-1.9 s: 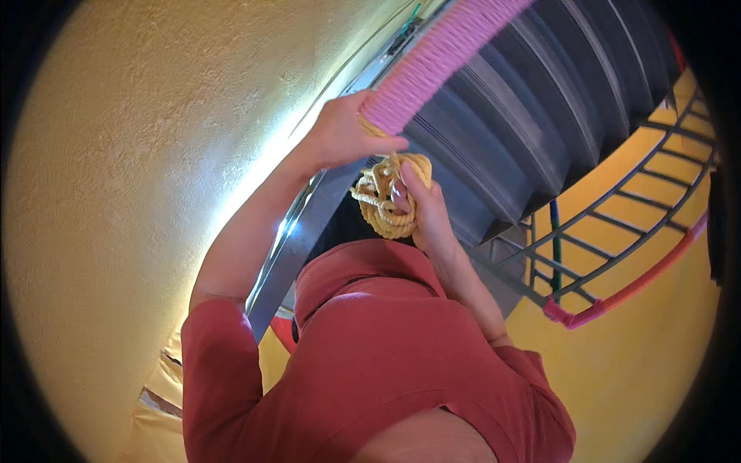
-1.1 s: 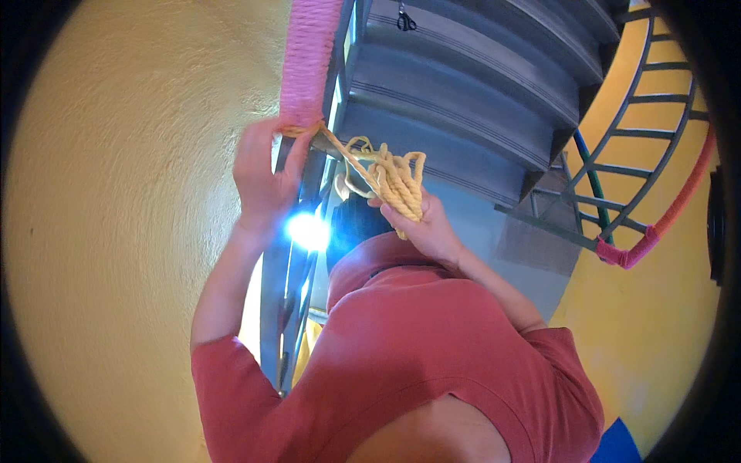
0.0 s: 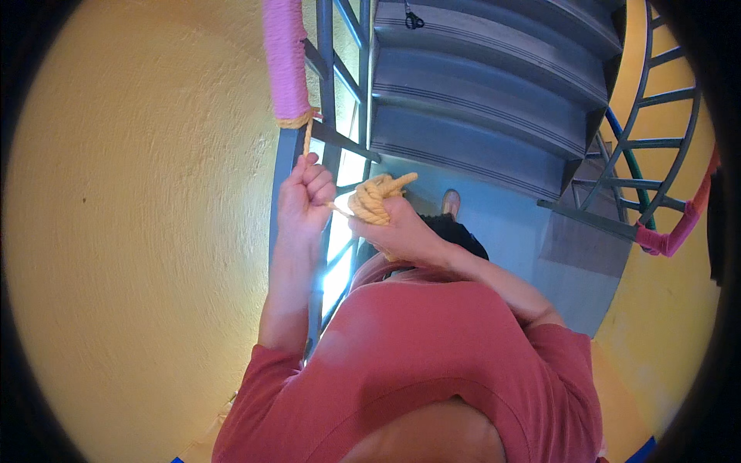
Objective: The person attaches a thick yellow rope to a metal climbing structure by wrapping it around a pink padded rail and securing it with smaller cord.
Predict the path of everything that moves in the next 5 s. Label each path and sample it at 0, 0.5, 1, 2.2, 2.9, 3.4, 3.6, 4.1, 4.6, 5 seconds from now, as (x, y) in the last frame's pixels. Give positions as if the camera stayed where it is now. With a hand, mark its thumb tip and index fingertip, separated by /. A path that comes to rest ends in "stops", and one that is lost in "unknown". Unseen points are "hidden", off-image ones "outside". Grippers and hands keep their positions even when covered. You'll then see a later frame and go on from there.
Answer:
thick yellow rope bundle: (373, 199) (375, 139) (334, 110) (324, 119) (330, 120) (335, 134) (334, 131) (335, 138) (332, 97) (334, 103)
left hand: (303, 154)/(310, 157) (259, 150)/(263, 157) (259, 141)/(262, 141) (262, 134)/(264, 134) (262, 136)/(265, 136) (260, 138)/(266, 143) (261, 144)/(264, 147) (270, 157)/(258, 145) (268, 140)/(274, 136) (259, 122)/(264, 116)
right hand: (352, 222)/(361, 226) (350, 150)/(350, 149) (292, 134)/(301, 122) (282, 136)/(295, 127) (285, 140)/(301, 116) (283, 149)/(306, 121) (280, 152)/(306, 119) (281, 156)/(308, 115) (303, 121)/(303, 117) (301, 123)/(303, 116)

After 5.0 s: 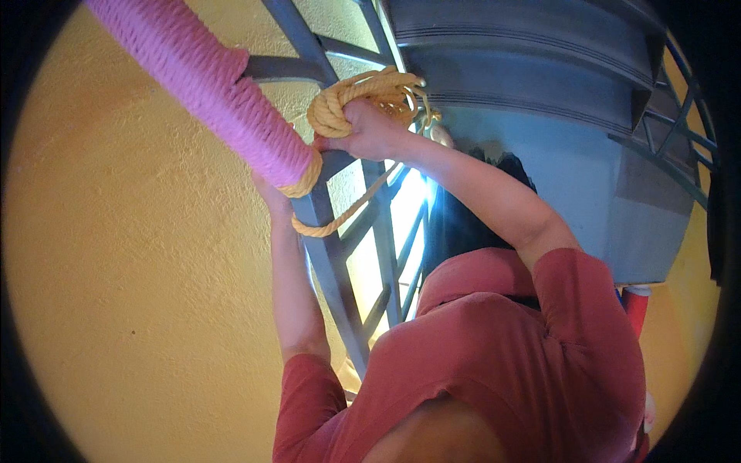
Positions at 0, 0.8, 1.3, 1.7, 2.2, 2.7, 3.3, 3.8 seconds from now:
thick yellow rope bundle: (353, 97) (392, 186) (514, 215) (520, 262) (244, 151) (284, 142) (279, 145) (293, 156)
left hand: (270, 155)/(274, 142) (297, 131)/(300, 124) (303, 163)/(294, 156) (303, 151)/(302, 148) (295, 140)/(275, 115) (265, 133)/(270, 101) (295, 109)/(308, 87) (308, 106)/(333, 89)
right hand: (320, 144)/(320, 130) (380, 244)/(397, 222) (556, 227)/(562, 203) (570, 346)/(568, 315) (217, 121)/(215, 90) (284, 84)/(287, 67) (258, 90)/(287, 71) (350, 109)/(307, 80)

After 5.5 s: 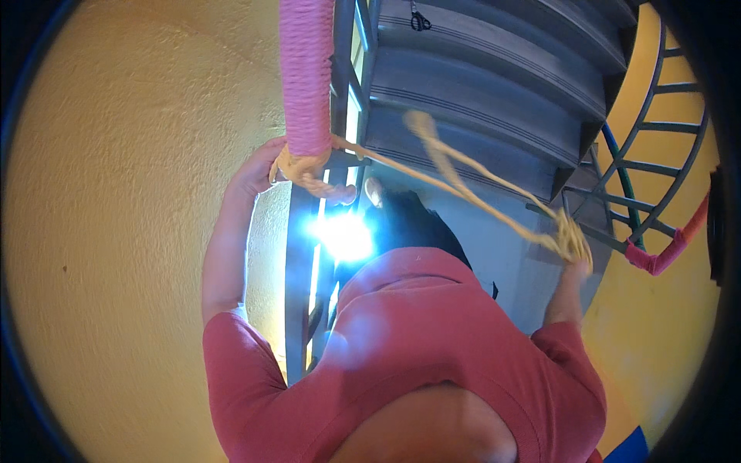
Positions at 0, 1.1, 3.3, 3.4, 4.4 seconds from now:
thick yellow rope bundle: (565, 237) (344, 109) (349, 93) (349, 95) (355, 96)
left hand: (292, 141)/(308, 139) (290, 133)/(302, 135) (281, 138)/(282, 114) stops
right hand: (570, 258)/(580, 259) (329, 147)/(332, 126) (305, 130)/(328, 122) (304, 129)/(327, 122) (316, 113)/(331, 112)

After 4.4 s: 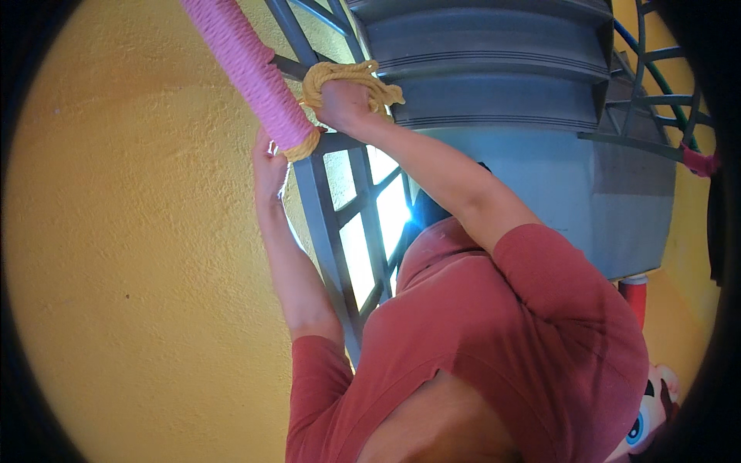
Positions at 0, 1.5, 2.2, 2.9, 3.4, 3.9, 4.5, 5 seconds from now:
thick yellow rope bundle: (342, 79) (406, 55) (376, 207) (401, 160) (428, 187) (416, 213) (295, 188) (269, 181)
left hand: (288, 143)/(282, 117) (293, 115)/(299, 113) (278, 131)/(281, 123) (287, 140)/(291, 135) (378, 185)/(376, 171) (370, 180)/(358, 184) (257, 212)/(274, 182) (294, 205)/(265, 196)
right hand: (314, 108)/(329, 101) (396, 67)/(414, 59) (358, 221)/(365, 209) (368, 183)/(377, 173) (407, 202)/(409, 206) (396, 212)/(403, 214) (269, 263)/(281, 253) (209, 254)/(232, 250)

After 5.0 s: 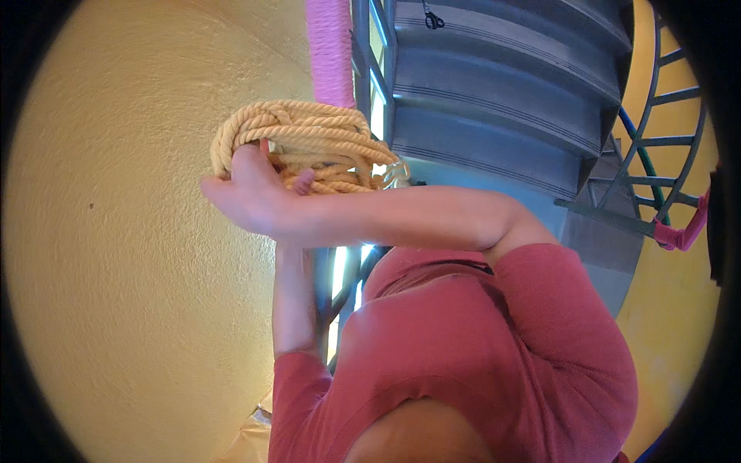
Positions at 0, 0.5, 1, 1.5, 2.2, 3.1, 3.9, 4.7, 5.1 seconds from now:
thick yellow rope bundle: (299, 139) (292, 175) (312, 204) (284, 196) (320, 111) (343, 103) (297, 93) (341, 95) (412, 116)
left hand: (309, 173)/(280, 156) (320, 198)/(299, 180) (280, 210)/(277, 194) (254, 181)/(253, 171) (303, 81)/(294, 65) (333, 79)/(324, 69) (363, 136)/(351, 127) (362, 141)/(358, 133) (362, 137)/(349, 122)
right hand: (215, 184)/(238, 190) (254, 254)/(272, 239) (426, 139)/(413, 136) (373, 135)/(369, 100) (387, 74)/(366, 95) (326, 94)/(322, 90) (302, 83)/(298, 71) (351, 109)/(345, 78) (413, 111)/(411, 98)

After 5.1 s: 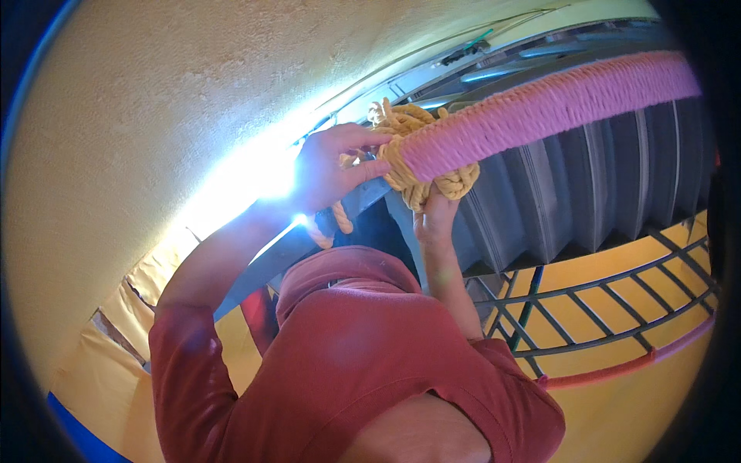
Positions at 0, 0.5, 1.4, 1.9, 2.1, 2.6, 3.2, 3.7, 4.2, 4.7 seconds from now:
thick yellow rope bundle: (426, 168) (459, 167) (436, 255) (431, 295) (441, 304) (426, 316) (400, 228) (400, 226) (393, 214) (344, 224)
left hand: (386, 172)/(384, 138) (392, 176)/(393, 130) (373, 60)/(389, 31) (390, 256)/(386, 243) (406, 255)/(389, 245) (390, 279)/(367, 263) (393, 264)/(378, 268) (382, 246)/(377, 255) (348, 146)/(349, 114) (337, 150)/(347, 122)
right hand: (432, 169)/(440, 152) (491, 185)/(481, 160) (465, 267)/(452, 230) (470, 306)/(456, 280) (470, 320)/(461, 298) (441, 316)/(444, 292) (413, 182)/(389, 177) (420, 182)/(396, 182) (405, 207)/(394, 184) (330, 258)/(335, 221)

